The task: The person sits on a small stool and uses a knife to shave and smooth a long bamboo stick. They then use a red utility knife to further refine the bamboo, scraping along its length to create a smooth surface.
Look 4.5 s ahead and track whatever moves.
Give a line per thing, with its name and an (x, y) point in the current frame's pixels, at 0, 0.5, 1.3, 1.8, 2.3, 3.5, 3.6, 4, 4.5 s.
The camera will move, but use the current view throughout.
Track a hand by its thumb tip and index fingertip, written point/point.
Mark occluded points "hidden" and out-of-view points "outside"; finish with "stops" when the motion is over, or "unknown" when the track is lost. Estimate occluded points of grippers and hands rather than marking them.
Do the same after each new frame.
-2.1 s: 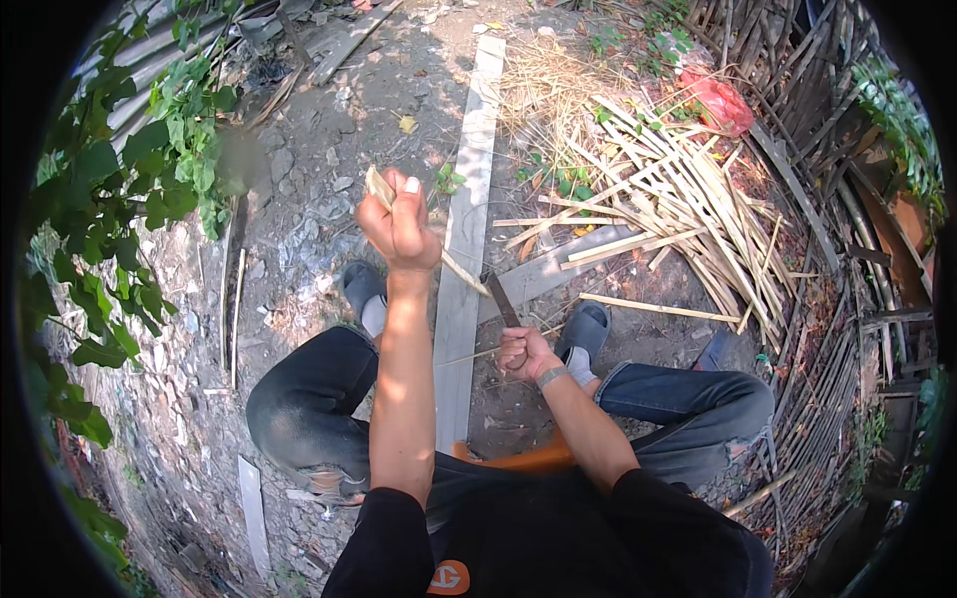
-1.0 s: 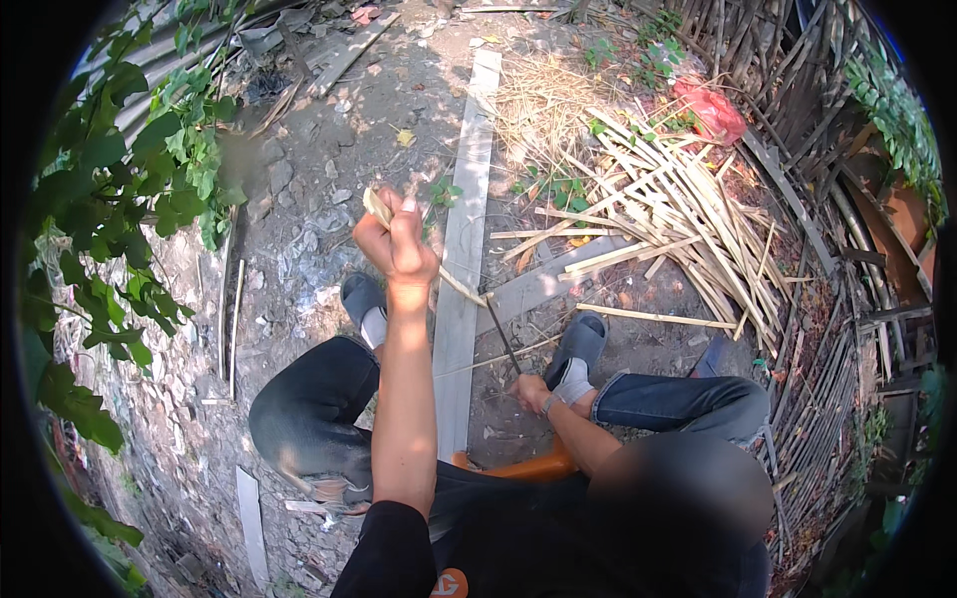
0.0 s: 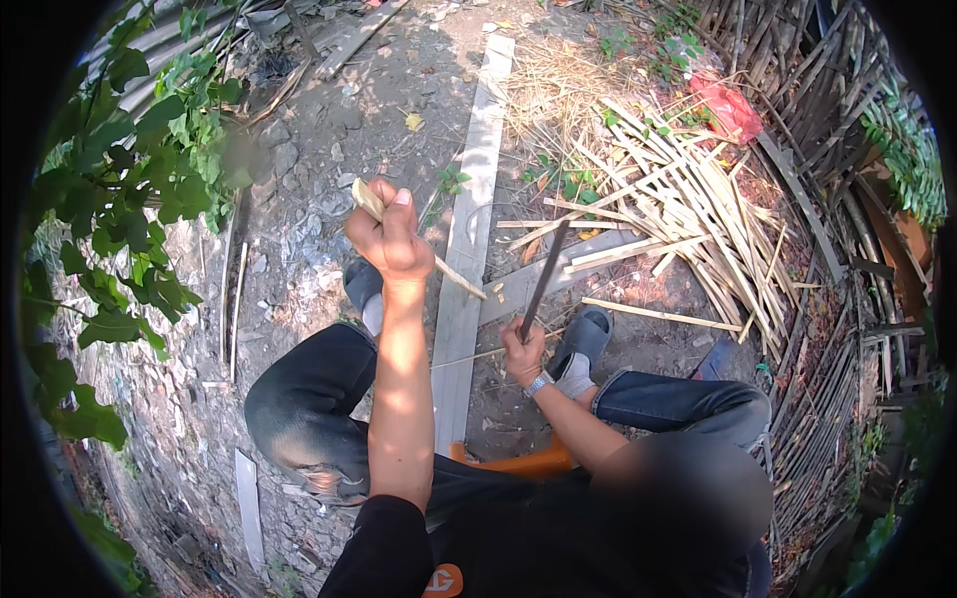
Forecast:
long bamboo strip: (435, 262) (390, 273) (419, 272) (412, 273) (397, 275) (413, 332) (415, 330) (424, 329) (427, 326)
large knife with wooden handle: (541, 286) (537, 262) (513, 324) (505, 342) (523, 312) hidden hidden hidden hidden
left hand: (401, 195)/(393, 227) (336, 219)/(338, 251) (367, 207)/(369, 236) (365, 202)/(365, 226) (347, 202)/(347, 220) (349, 274)/(350, 302) (350, 272)/(351, 301) (354, 269)/(355, 302) (352, 264)/(353, 296)
right hand: (507, 330)/(511, 343) (494, 321)/(500, 329) (510, 357)/(517, 365) (510, 379)/(507, 385) (558, 357)/(567, 337) (577, 518)/(574, 512) (577, 513)/(570, 509) (577, 510)/(574, 506) (578, 504)/(564, 497)

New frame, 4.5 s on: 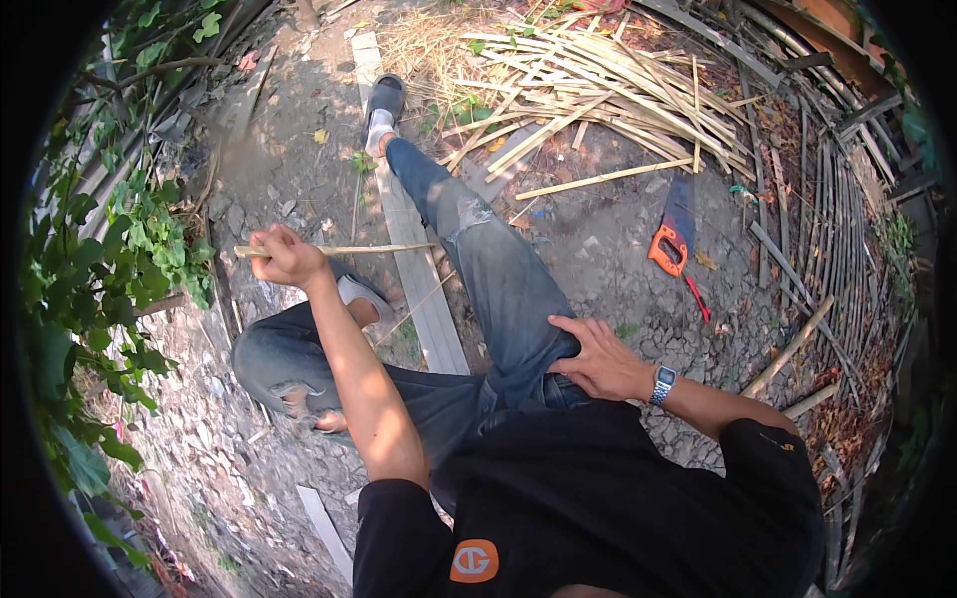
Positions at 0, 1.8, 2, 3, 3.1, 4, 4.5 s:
smartphone: hidden (693, 304) (717, 316) (655, 341) (659, 336) (654, 324) (650, 331)
left hand: (267, 226)/(276, 249) (258, 236)/(264, 259) (253, 236)/(260, 261) (241, 248)/(253, 274) (238, 255)/(252, 280) stops
right hand: (576, 376)/(556, 372) (726, 292)/(711, 293) (733, 294)/(718, 303) (636, 362)/(656, 336) (638, 355)/(657, 332) stops

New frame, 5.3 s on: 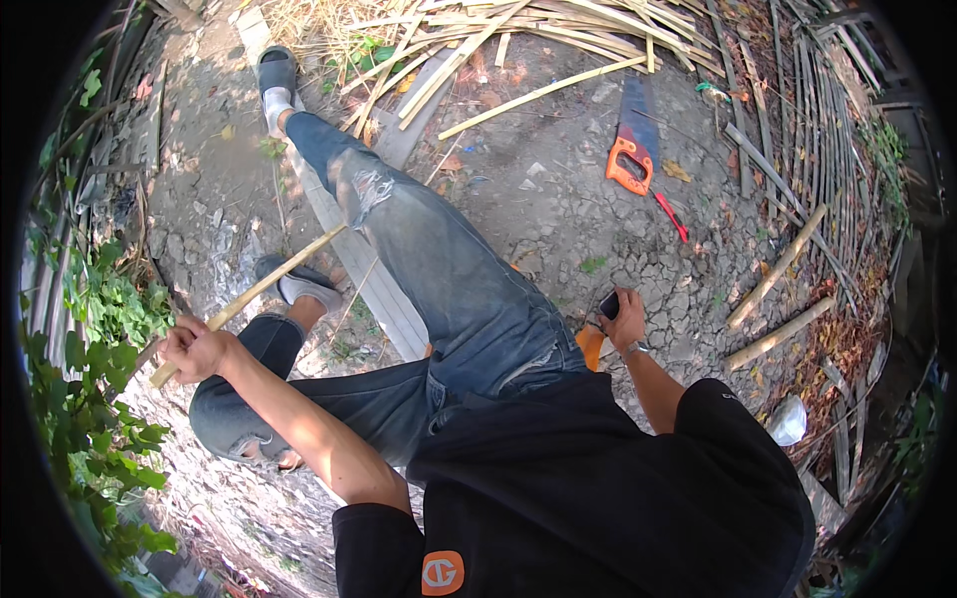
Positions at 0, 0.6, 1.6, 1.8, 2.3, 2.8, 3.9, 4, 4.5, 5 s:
long bamboo strip: (254, 292) (254, 294) (237, 296) (231, 294) (231, 301) (214, 316) (219, 356) (219, 357) (227, 335) (188, 410)
large knife with wooden handle: hidden hidden hidden hidden hidden (405, 204) (598, 88) (615, 99) (581, 104) (581, 104)
left hand: (164, 333)/(182, 352) (169, 337)/(188, 357) (168, 338)/(188, 355) (172, 339)/(191, 356) (185, 365)/(200, 373) (189, 351)/(205, 366) (154, 377)/(170, 353) (157, 392)/(169, 356) (153, 420)/(173, 373) (172, 546)/(182, 505)
right hand: (603, 318)/(618, 288) (602, 318)/(618, 286) (605, 140)/(618, 123) (528, 127)/(532, 105) (439, 147)/(445, 139) (440, 186)/(439, 173) (598, 125)/(611, 134) (602, 128)/(616, 127) (669, 252)/(691, 236) (680, 219)/(691, 217)

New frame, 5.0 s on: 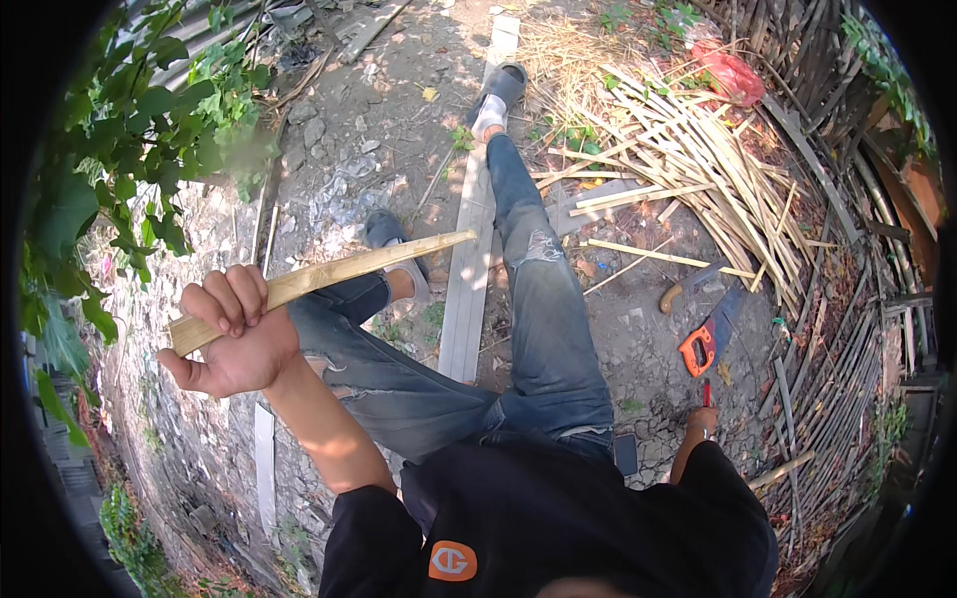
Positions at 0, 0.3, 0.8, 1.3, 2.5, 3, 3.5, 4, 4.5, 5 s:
long bamboo strip: (321, 275) (270, 326) (365, 276) (436, 155) (441, 122) (453, 133) (470, 141) (488, 152) (536, 147) (506, 112)
red utility knife: (707, 395) (691, 336) (457, 167) (519, 139) (496, 102) (486, 145) (480, 160) (491, 165) (589, 85) (565, 53)
left hand: (155, 362)/(216, 340) (174, 498)/(204, 464) (296, 555)/(351, 480) (458, 264)/(477, 235) (428, 198)/(443, 186) (418, 204)/(447, 207) (431, 208)/(457, 212) (441, 226)/(455, 217) (426, 259)/(447, 249) (447, 239)/(434, 211)
right hand: (702, 406)/(710, 409) (668, 336)/(670, 344) (390, 237)/(442, 223) (474, 183)/(506, 181) (517, 121)/(507, 113) (510, 166)/(505, 150) (502, 185)/(494, 156) (515, 173)/(519, 154) (605, 104)/(625, 107) (521, 84)/(567, 88)

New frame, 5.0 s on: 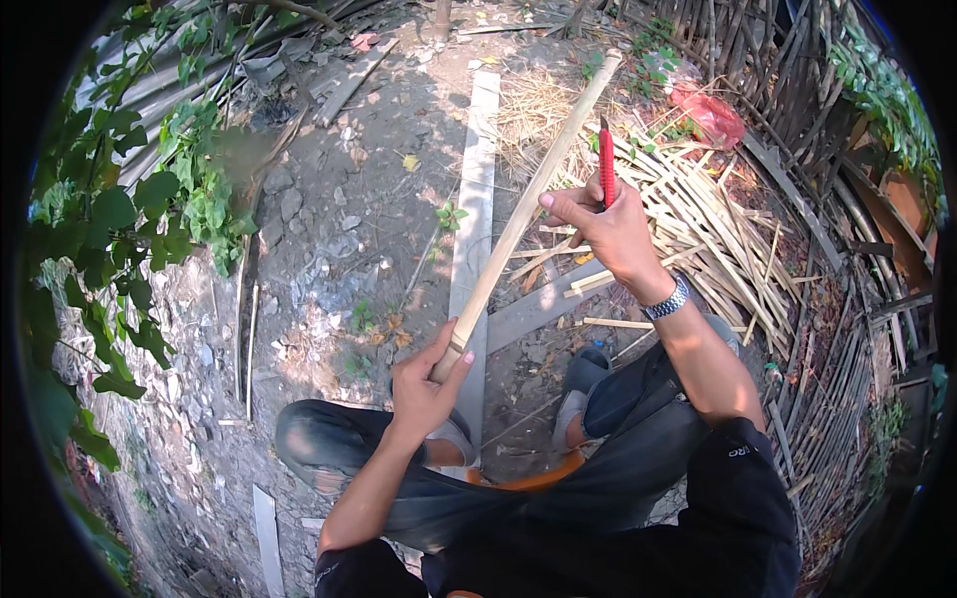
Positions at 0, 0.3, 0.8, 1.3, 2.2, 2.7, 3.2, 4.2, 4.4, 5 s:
long bamboo strip: (525, 212) (525, 210) (511, 208) (461, 211) (355, 246) (454, 336) (526, 281) (493, 304) (489, 291) (463, 282)
red utility knife: (607, 164) (604, 154) (569, 190) (561, 205) (489, 314) (611, 270) (686, 180) (561, 203) (531, 271) (627, 173)
left hand: (466, 357)/(449, 324) (466, 351)/(449, 317) (464, 350)/(444, 316) (445, 338)/(425, 308) (438, 310)/(430, 291) (377, 332)/(370, 308) (485, 387)/(480, 383) (464, 332)/(471, 373) (464, 339)/(468, 379) (434, 341)/(447, 376)
right hand: (554, 196)/(604, 202) (549, 190)/(590, 191) (520, 233)/(564, 226) (519, 268)/(566, 248) (485, 368)/(488, 348) (615, 257)/(612, 247) (683, 179)/(693, 179) (537, 227)/(570, 251) (529, 272)/(561, 277) (619, 179)/(639, 197)

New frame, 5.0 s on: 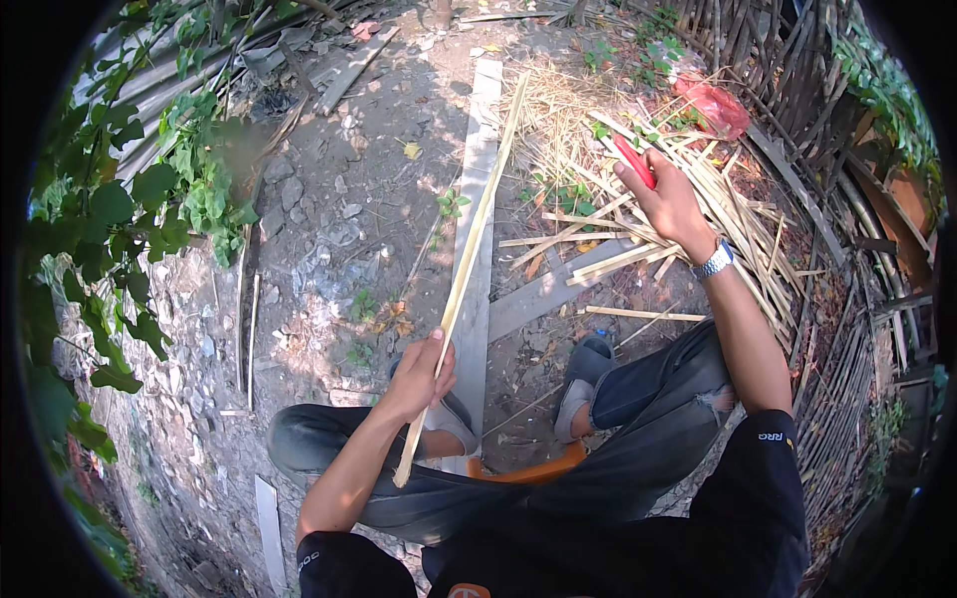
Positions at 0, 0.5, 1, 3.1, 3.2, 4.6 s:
long bamboo strip: (465, 269) (466, 274) (473, 278) (492, 276) (486, 276) (480, 294)
red utility knife: (632, 160) (553, 198) (528, 242) (546, 214) (540, 232) (544, 198)
left hand: (435, 328)/(447, 365) (442, 324)/(456, 360) (451, 327)/(468, 359) (483, 352)/(484, 327) (480, 351)/(480, 323) (463, 363)/(478, 335)
right hand: (624, 166)/(645, 185) (569, 216)/(551, 208) (547, 255)/(542, 234) (521, 240)/(546, 246) (519, 251)/(542, 255) (537, 204)/(571, 210)

